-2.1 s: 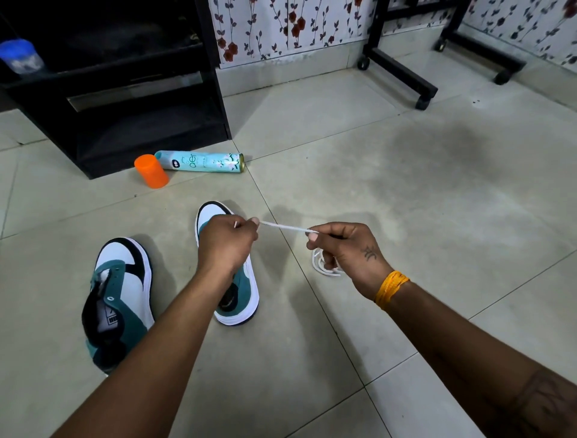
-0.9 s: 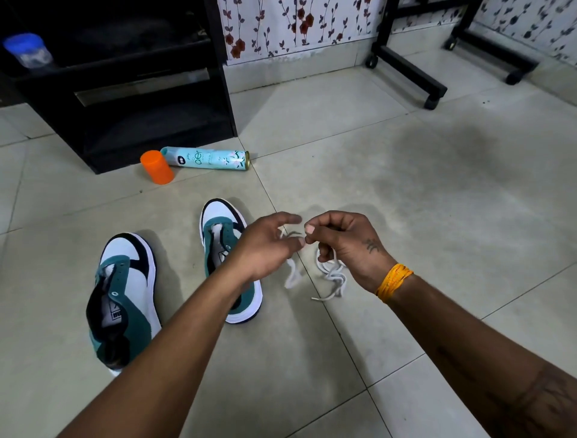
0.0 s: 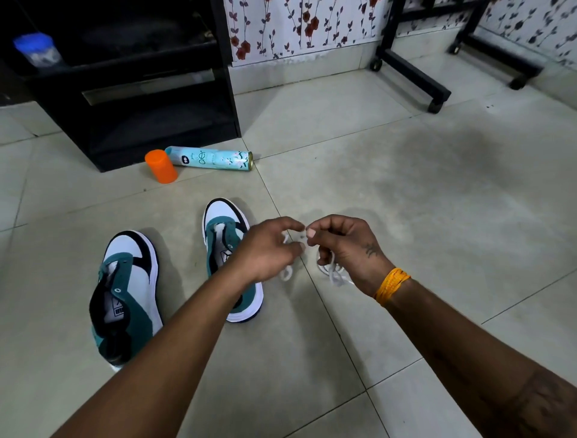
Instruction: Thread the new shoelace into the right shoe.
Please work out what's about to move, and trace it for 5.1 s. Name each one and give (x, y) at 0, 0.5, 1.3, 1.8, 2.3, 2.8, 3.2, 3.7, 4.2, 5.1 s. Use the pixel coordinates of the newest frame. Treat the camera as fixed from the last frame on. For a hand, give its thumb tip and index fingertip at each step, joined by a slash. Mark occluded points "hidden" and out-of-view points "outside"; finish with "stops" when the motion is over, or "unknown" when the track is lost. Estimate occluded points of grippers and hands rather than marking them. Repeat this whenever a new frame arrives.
white shoelace: (299, 238) (263, 229) (252, 229) (263, 235) (235, 235) (226, 241) (276, 229) (278, 231) (278, 230) (282, 229)
teal, white and black sneaker: (229, 259) (229, 259) (229, 259) (229, 259) (235, 278) (235, 280) (239, 282) (241, 282) stops
left hand: (304, 243)/(306, 238) (250, 218)/(248, 227) (220, 203)/(221, 200) (210, 217)/(204, 212) (229, 252)/(216, 243) (218, 246)/(212, 264) (214, 253)/(223, 254) (220, 246)/(228, 248) (215, 249)/(220, 245) (210, 247)/(216, 247)
right hand: (310, 235)/(309, 236) (299, 231)/(299, 227) (255, 195)/(248, 186) (234, 207)/(231, 207) (242, 235)/(239, 237) (234, 239)/(231, 241) (236, 246)/(232, 249) (236, 246)/(231, 247) (235, 246)/(231, 247) (241, 244)/(236, 240)

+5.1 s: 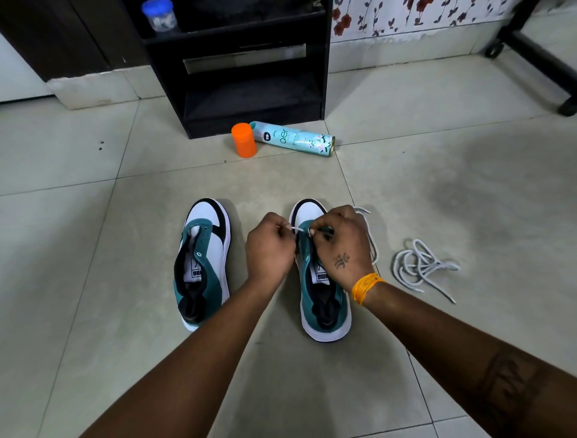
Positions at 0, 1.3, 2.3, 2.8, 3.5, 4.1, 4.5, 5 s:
white shoelace: (366, 226) (350, 221) (349, 220) (337, 222) (327, 220) (316, 207) (290, 229) (290, 231)
left hand: (287, 230)/(292, 231) (295, 237)/(294, 241) (294, 233)/(293, 233) (303, 228)/(293, 236) (317, 229)/(310, 229) (294, 219)/(307, 205) (268, 223)/(276, 217) (264, 229)/(274, 223)
right hand: (318, 233)/(314, 228) (337, 256)/(331, 244) (336, 257)/(330, 244) (350, 235)/(343, 227) (342, 221)/(338, 221) (336, 221)/(333, 216) stops

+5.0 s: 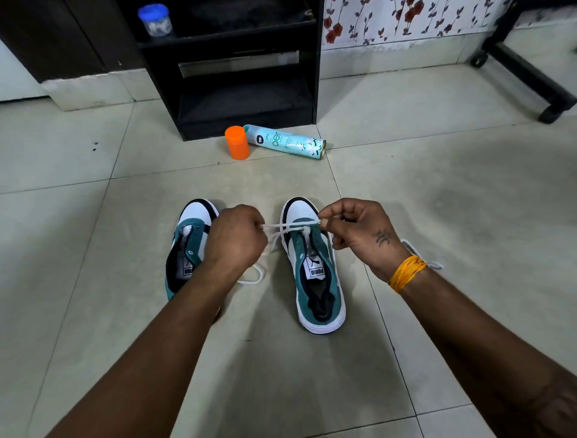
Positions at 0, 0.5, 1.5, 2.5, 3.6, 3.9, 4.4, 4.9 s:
white shoelace: (279, 230) (283, 232) (310, 224) (238, 257) (245, 257) (242, 258) (297, 230) (297, 229)
left hand: (254, 228)/(265, 223) (280, 224)/(285, 224) (303, 224)/(310, 220) (308, 232)/(306, 234) (304, 232)/(312, 230) (304, 230)/(306, 225) (306, 253)/(295, 248) (303, 252)/(295, 248)
right hand: (324, 222)/(321, 219) (322, 225)/(321, 222) (319, 223)/(319, 223) (327, 243)/(318, 231) (328, 228)/(317, 220) (323, 225)/(318, 226) (353, 223)/(353, 221) (355, 230)/(356, 221)

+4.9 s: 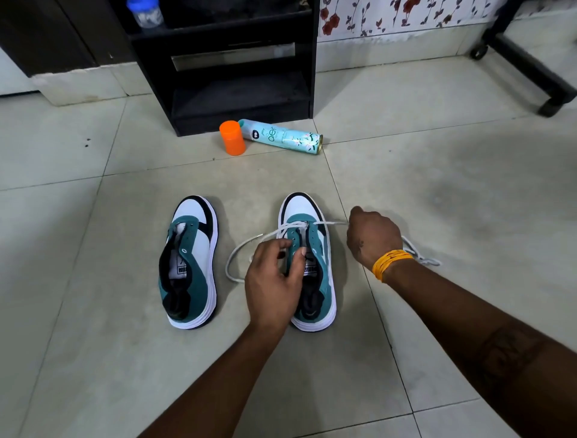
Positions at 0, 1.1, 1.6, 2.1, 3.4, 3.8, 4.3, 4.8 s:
white shoelace: (293, 226) (296, 222) (300, 219) (296, 223) (293, 155) (288, 91) (287, 17) (284, 7)
left hand: (299, 249)/(291, 246) (302, 249)/(291, 246) (285, 235)/(285, 233) (252, 227)/(260, 232) (293, 73)/(305, 82) outside outside outside
right hand: (353, 227)/(354, 218) (335, 227)/(333, 212) (331, 225)/(327, 212) (331, 224)/(332, 223) (329, 73)/(318, 82) outside outside outside

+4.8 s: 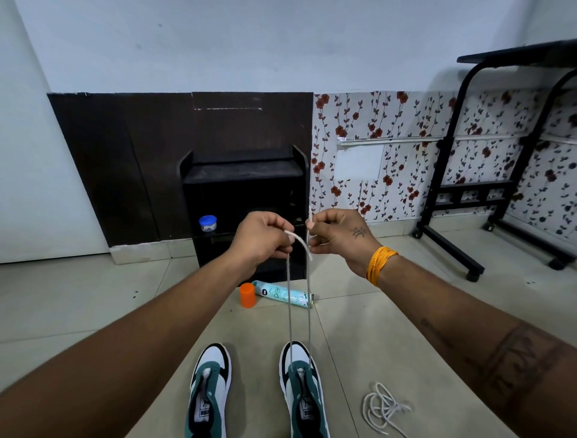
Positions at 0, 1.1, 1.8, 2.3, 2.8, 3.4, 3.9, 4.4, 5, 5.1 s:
white shoelace: (292, 275) (287, 280) (310, 359) (305, 366) (309, 366) (312, 371) (308, 332) (289, 283) (288, 268) (288, 268)
teal, white and black sneaker: (304, 397) (304, 397) (304, 397) (306, 398) (305, 395) (297, 369) stops
left hand: (288, 238)/(290, 233) (290, 229)/(290, 232) (281, 347)/(287, 345) (308, 380)/(290, 371) (306, 385)/(292, 375) (285, 353)/(284, 352) (277, 286)/(281, 280) (282, 220)/(287, 221) (279, 201)/(283, 203) (279, 200)/(284, 201)
right hand: (308, 225)/(309, 227) (308, 234)/(308, 236) (321, 352)/(310, 354) (316, 368)/(310, 367) (322, 367)/(320, 371) (320, 351)/(313, 347) (305, 280)/(301, 281) (297, 219)/(294, 220) (291, 199)/(288, 201) (291, 198)/(288, 201)

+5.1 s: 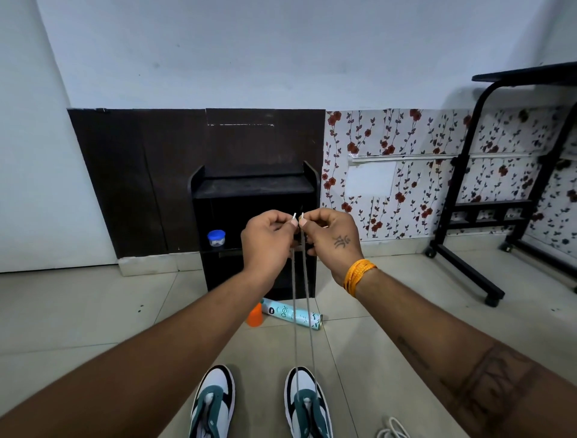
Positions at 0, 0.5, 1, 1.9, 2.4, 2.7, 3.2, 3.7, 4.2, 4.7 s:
white shoelace: (299, 294) (313, 310) (307, 396) (310, 398) (304, 400) (302, 402) (300, 401) (307, 401) stops
teal, white and black sneaker: (307, 409) (307, 409) (307, 409) outside outside outside (306, 437) (306, 437) stops
left hand: (292, 220)/(297, 222) (287, 245)/(291, 245) (283, 345)/(285, 345) (309, 424)/(304, 410) (295, 406)/(299, 401) (295, 405)/(298, 398) (294, 403)/(298, 400) (286, 431)/(282, 429) (289, 414)/(287, 420) (287, 413)/(285, 417)
right hand: (304, 219)/(300, 222) (317, 248)/(313, 250) (325, 352)/(322, 351) (317, 405)/(313, 401) (313, 407)/(308, 406) (310, 405)/(306, 406) (306, 405)/(302, 402) (320, 426)/(319, 410) stops

